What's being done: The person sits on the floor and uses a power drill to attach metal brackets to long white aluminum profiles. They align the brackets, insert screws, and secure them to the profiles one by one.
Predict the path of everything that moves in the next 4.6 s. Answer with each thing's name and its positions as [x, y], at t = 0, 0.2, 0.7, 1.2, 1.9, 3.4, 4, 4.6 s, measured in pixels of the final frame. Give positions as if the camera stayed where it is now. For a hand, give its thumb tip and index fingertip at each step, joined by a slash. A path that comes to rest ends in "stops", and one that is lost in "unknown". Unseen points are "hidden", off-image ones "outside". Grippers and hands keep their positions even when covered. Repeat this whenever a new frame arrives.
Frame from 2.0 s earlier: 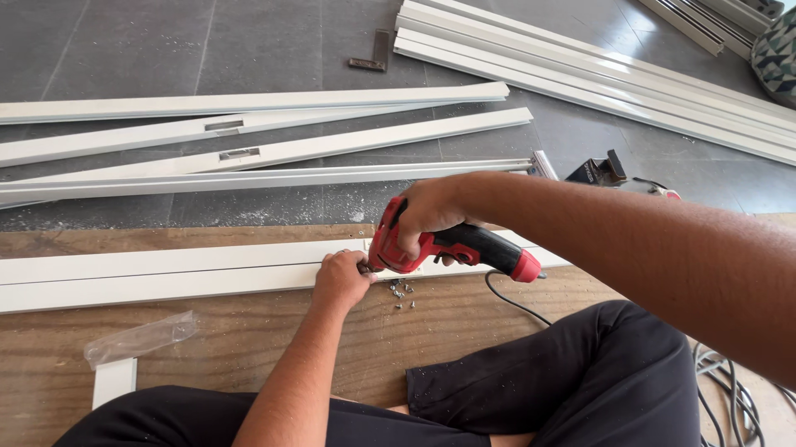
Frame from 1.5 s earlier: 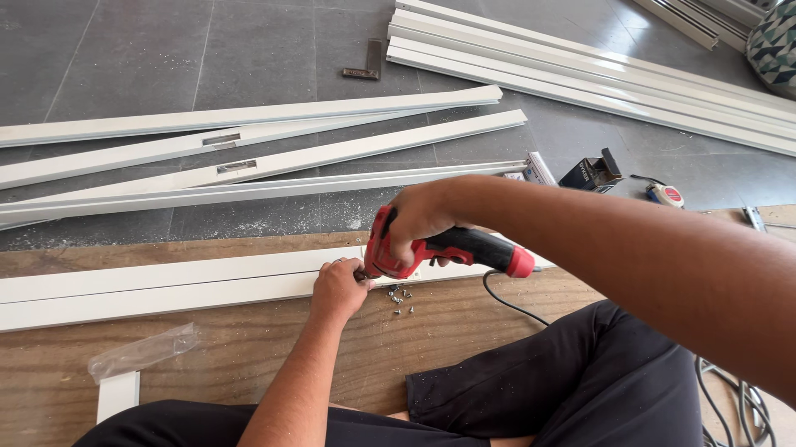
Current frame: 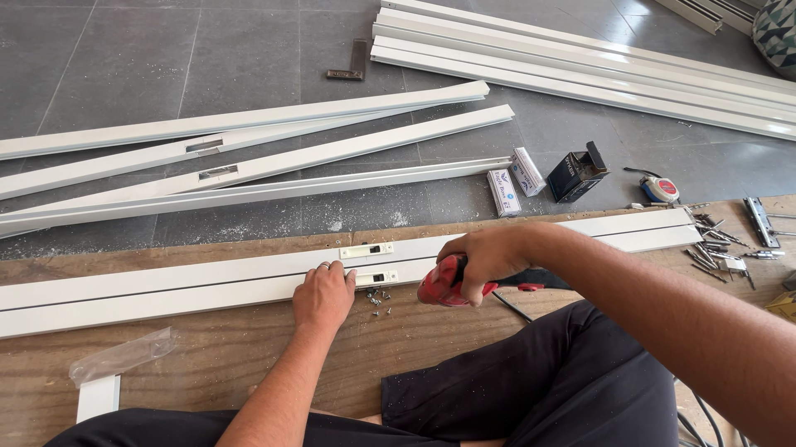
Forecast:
red and black corded power drill: [450, 283] [445, 282] [440, 281] [458, 283] [433, 280] [428, 276] [414, 273] [394, 265]
left hand: [353, 274]/[337, 278] [347, 276]/[336, 273] [376, 315]/[368, 306] [393, 308]/[381, 311] [333, 265]/[343, 273] [350, 284]/[339, 284] [353, 288]/[337, 280] [352, 286]/[336, 278]
right hand: [484, 303]/[447, 270] [480, 300]/[448, 265] [473, 298]/[449, 271] [479, 296]/[457, 272] [448, 305]/[426, 253] [441, 296]/[420, 249] [432, 294]/[411, 250] [410, 281]/[397, 244]

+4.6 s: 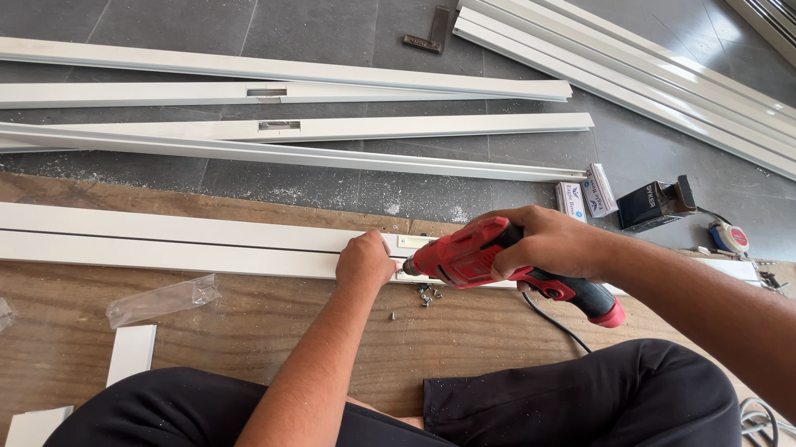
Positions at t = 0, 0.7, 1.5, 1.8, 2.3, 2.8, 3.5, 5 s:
red and black corded power drill: [473, 257] [466, 255] [425, 252] [423, 250] [420, 253] [425, 246] [557, 247] [498, 281]
left hand: [399, 266]/[383, 255] [400, 266]/[384, 254] [383, 266]/[384, 257] [384, 266]/[384, 260] [386, 265]/[387, 256] [385, 263]/[385, 251] [390, 313]/[378, 303] [375, 231]/[380, 238]
right hand: [495, 279]/[474, 235] [488, 275]/[468, 232] [435, 271]/[441, 247] [440, 271]/[447, 249] [446, 281]/[431, 244] [459, 272]/[437, 236] [587, 260]/[546, 238] [528, 299]/[497, 271]

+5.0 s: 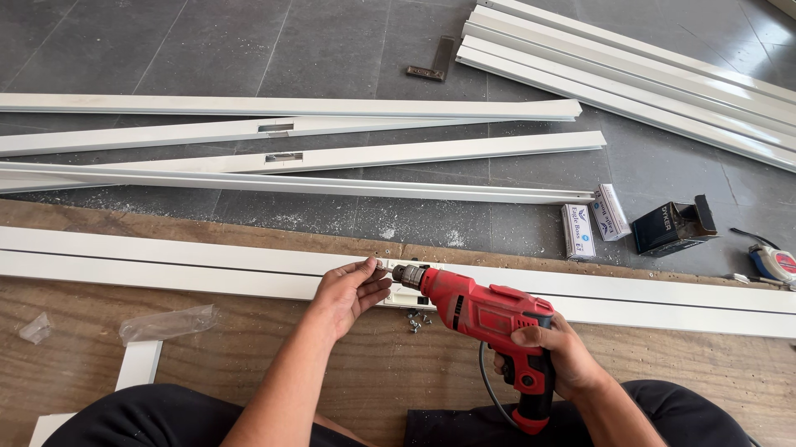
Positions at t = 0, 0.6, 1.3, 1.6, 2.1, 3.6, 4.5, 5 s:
red and black corded power drill: [491, 315] [497, 290] [497, 290] [518, 272] [522, 273] [519, 280] [508, 275] [504, 276]
left hand: [374, 261]/[380, 267] [380, 203]/[389, 209] [386, 205]/[397, 213] [411, 269]/[397, 239] [403, 287]/[393, 267] [394, 283]/[393, 263] [395, 294]/[390, 261] [395, 292]/[391, 262]
right hand: [517, 336]/[494, 303] [531, 307]/[496, 286] [530, 302]/[492, 300] [553, 285]/[515, 266] [557, 280]/[529, 263] [553, 288]/[532, 270] [537, 283]/[509, 269] [531, 283]/[505, 271]

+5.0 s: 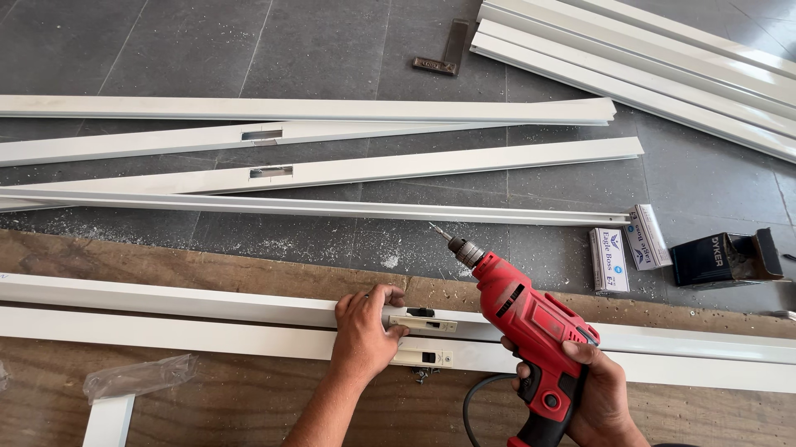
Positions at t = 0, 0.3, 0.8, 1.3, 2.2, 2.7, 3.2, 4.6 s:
red and black corded power drill: [532, 323] [529, 321] [531, 323] [529, 322] [527, 323] [526, 322] [537, 324] [489, 279]
long white aluminum profile with latch: [323, 312] [325, 310] [326, 313] [327, 314] [326, 316] [326, 317] [328, 306] [337, 293]
left hand: [404, 328]/[400, 295] [405, 328]/[399, 294] [408, 332]/[400, 307] [406, 332]/[400, 307] [405, 334]/[397, 316] [406, 333]/[396, 317] [414, 319]/[402, 293] [430, 301]/[418, 288]
right hand: [567, 341]/[532, 311] [565, 342]/[532, 313] [564, 340]/[527, 317] [563, 340]/[523, 319] [559, 341]/[522, 319] [560, 342]/[521, 320] [566, 345]/[527, 317] [490, 309]/[501, 267]

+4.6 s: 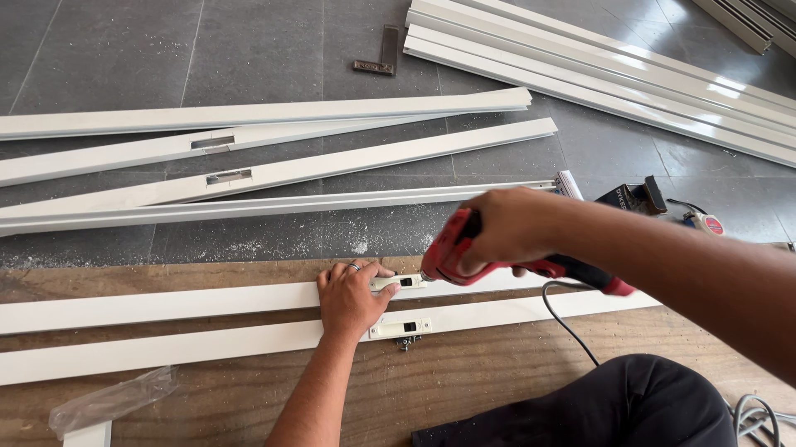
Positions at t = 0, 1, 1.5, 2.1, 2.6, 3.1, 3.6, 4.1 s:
red and black corded power drill: [458, 248] [445, 252] [439, 256] [436, 257] [439, 250] [449, 250] [471, 252] [559, 278]
long white aluminum profile with latch: [308, 294] [300, 306] [302, 304] [337, 309] stops
left hand: [399, 289]/[387, 278] [396, 286]/[386, 278] [395, 286]/[385, 276] [409, 283]/[407, 275] [407, 281]/[405, 275] [411, 279]/[405, 273] [414, 273]/[403, 273] [394, 313]/[388, 308]
right hand: [463, 271]/[464, 239] [467, 276]/[453, 238] [463, 286]/[437, 239] [459, 280]/[446, 241] [455, 279]/[445, 243] [444, 266]/[449, 248] [467, 261]/[468, 236] [597, 313]/[547, 268]

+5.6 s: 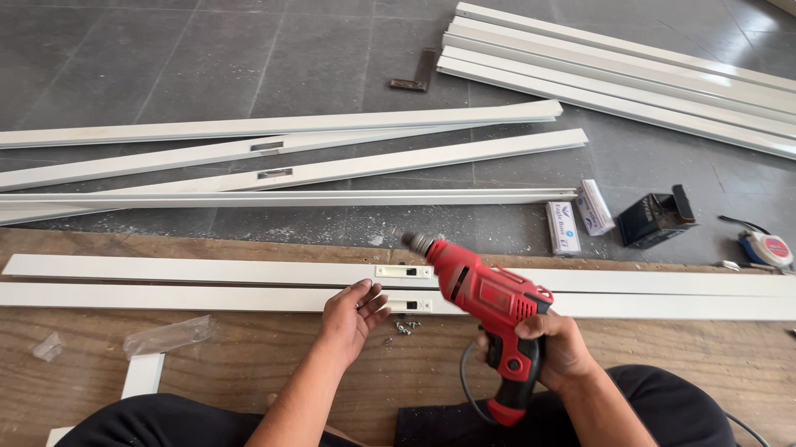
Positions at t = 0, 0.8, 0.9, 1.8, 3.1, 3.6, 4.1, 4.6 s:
red and black corded power drill: [491, 294] [461, 308] [461, 307] [539, 257] [469, 226] [434, 224] stops
left hand: [364, 283]/[372, 283] [349, 265]/[361, 269] [352, 264]/[361, 269] [433, 259]/[437, 251] [432, 263]/[434, 258] stops
right hand: [524, 331]/[487, 278] [496, 338]/[461, 309] [497, 337]/[461, 312] [573, 278]/[537, 241] [486, 237]/[469, 215] [453, 244]/[448, 220] [456, 248]/[441, 218] [458, 251]/[449, 221]

